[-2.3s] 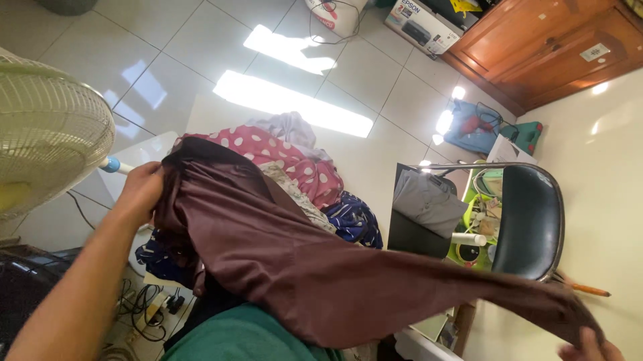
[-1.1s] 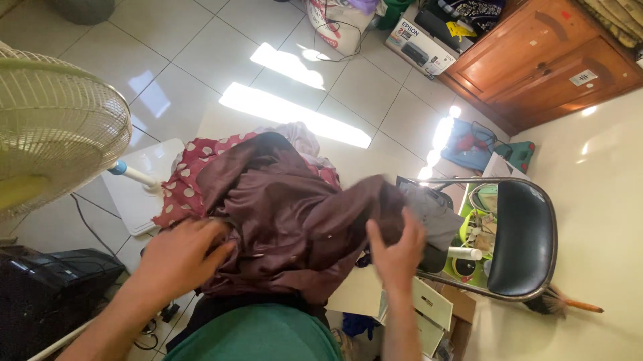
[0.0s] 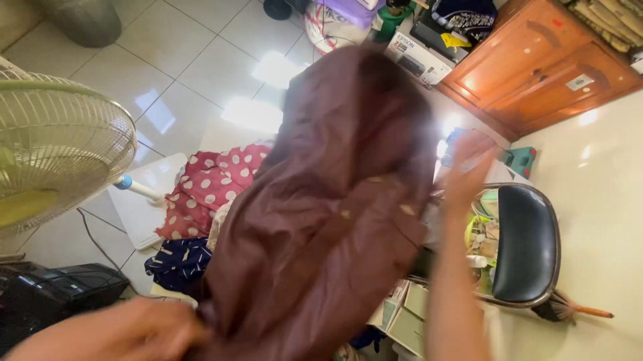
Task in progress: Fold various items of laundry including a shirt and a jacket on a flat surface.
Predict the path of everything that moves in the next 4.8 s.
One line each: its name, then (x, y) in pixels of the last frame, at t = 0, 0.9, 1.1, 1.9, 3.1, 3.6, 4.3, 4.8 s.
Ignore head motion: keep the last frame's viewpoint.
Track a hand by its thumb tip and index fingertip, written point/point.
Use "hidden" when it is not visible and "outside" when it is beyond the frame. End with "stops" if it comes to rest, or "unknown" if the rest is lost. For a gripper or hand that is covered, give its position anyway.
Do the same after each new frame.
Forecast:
brown satin jacket: (321, 211) (317, 208) (304, 254) (300, 246) (293, 248) (291, 249) (307, 245) (296, 234)
left hand: outside/(208, 359) (184, 180)/(184, 165) (180, 276)/(186, 269) (275, 189)/(268, 188) (251, 199)/(268, 209) (262, 212)/(251, 214) (249, 217)/(255, 171) (272, 206)/(264, 172)
right hand: (463, 145)/(491, 139) (478, 216)/(477, 212) (434, 276)/(442, 276) (376, 274)/(380, 263) (406, 228)/(383, 215) (358, 234)/(368, 223) (425, 250)/(432, 246) (368, 234)/(379, 221)

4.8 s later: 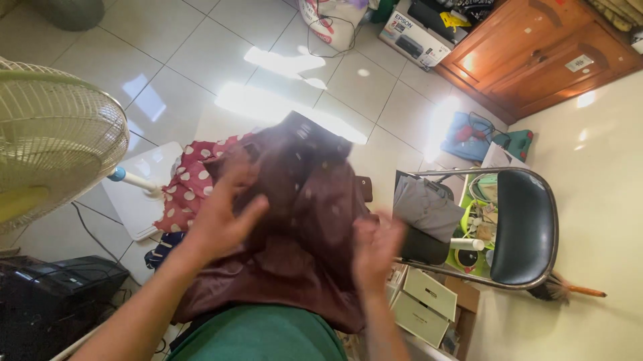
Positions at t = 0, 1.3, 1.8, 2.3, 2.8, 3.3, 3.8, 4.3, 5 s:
brown satin jacket: (291, 231) (281, 238) (283, 238) (284, 236) (284, 237) (284, 236) (282, 233) (281, 241) (279, 242)
left hand: (265, 203)/(255, 168) (280, 210)/(281, 206) (283, 214)/(280, 211) (289, 215)/(286, 216) (291, 213)/(288, 214) (291, 216)/(286, 212) (274, 186)/(283, 179) (292, 193)/(289, 172) (301, 205)/(304, 203)
right hand: (365, 227)/(376, 214) (296, 222)/(307, 212) (306, 219)/(311, 219) (296, 221)/(302, 218) (295, 222)/(298, 219) (295, 231)/(295, 224) (341, 208)/(335, 195) (334, 225)/(331, 211) (330, 233)/(325, 226)

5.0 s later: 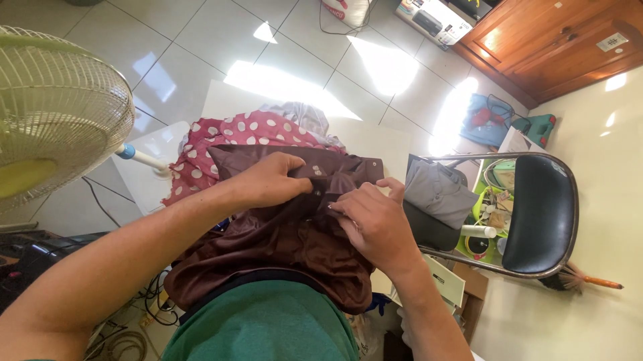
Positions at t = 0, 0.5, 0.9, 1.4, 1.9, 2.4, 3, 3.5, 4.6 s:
brown satin jacket: (286, 226) (292, 228) (299, 225) (305, 214) (303, 213) (301, 209) (303, 210) (293, 219) hidden
left hand: (310, 188)/(312, 187) (317, 204)/(316, 199) (322, 225)/(316, 209) (307, 248)/(303, 229) (293, 240)/(290, 234) (298, 260)/(295, 248) (299, 263)/(287, 260) (277, 177)/(280, 149) unknown
right hand: (339, 218)/(334, 210) (336, 210)/(336, 206) (342, 217)/(348, 197) (337, 239)/(332, 219) (315, 261)/(321, 248) (315, 250)/(323, 243) (308, 264)/(312, 249) (378, 212)/(385, 198) unknown

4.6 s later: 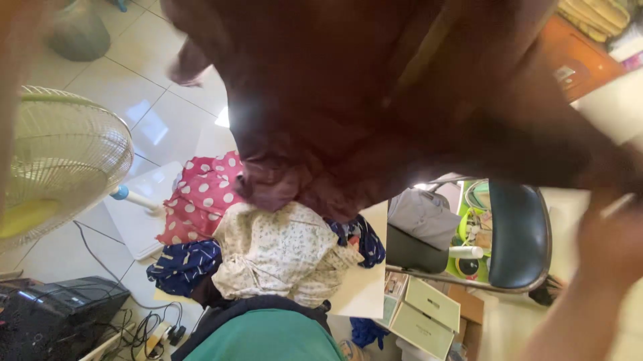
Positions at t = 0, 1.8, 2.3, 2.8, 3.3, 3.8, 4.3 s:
brown satin jacket: hidden (398, 190) (358, 193) (326, 194) (303, 207) (335, 193) (311, 200)
pile of mixed patterned clothes: (261, 241) (261, 241) (261, 241) (261, 241) (261, 241) (268, 179) (220, 188)

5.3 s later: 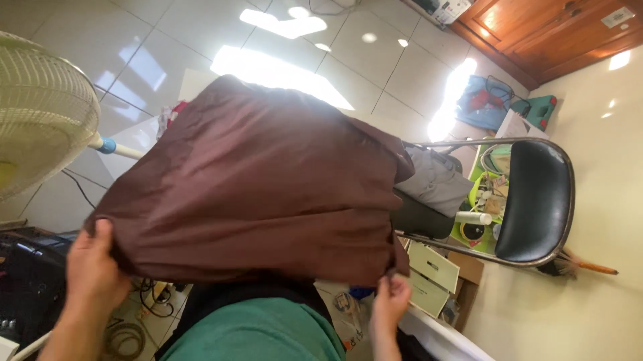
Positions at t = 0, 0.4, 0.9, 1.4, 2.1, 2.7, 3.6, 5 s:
brown satin jacket: (266, 186) (267, 184) (270, 174) (276, 180) (277, 185) (261, 184) (267, 181) (215, 129)
left hand: (106, 219)/(120, 211) (99, 214)/(109, 212) (90, 183)/(106, 164) (142, 248)/(148, 254) (154, 233)/(140, 199) (62, 224)/(71, 216) (136, 235)/(139, 236) (44, 75)/(74, 79)
right hand: (381, 278)/(390, 277) (365, 276)/(383, 276) (464, 274)/(452, 254) (396, 287)/(397, 290) (382, 277)/(395, 275) (408, 264)/(398, 255) (410, 272)/(407, 266) (573, 195)/(555, 202)

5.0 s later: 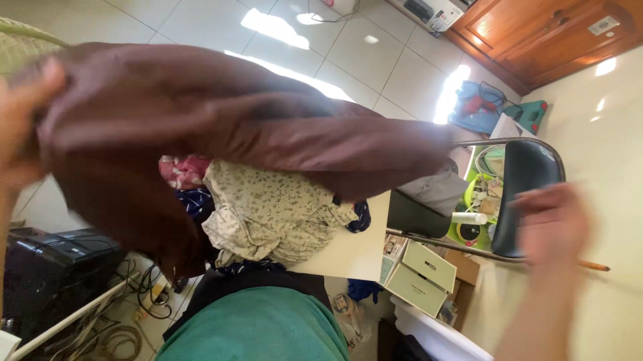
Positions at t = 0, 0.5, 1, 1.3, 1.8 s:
brown satin jacket: (221, 125) (239, 146) (234, 147) (215, 117) (269, 180)
left hand: (60, 71)/(87, 76) (94, 174)/(106, 186) (74, 160)/(84, 168) (68, 48)/(85, 60) (90, 222)/(99, 228)
right hand: (566, 188)/(549, 194) (374, 164)/(375, 166) (409, 167)/(407, 168) (528, 126)/(529, 125) (446, 269)/(457, 271)

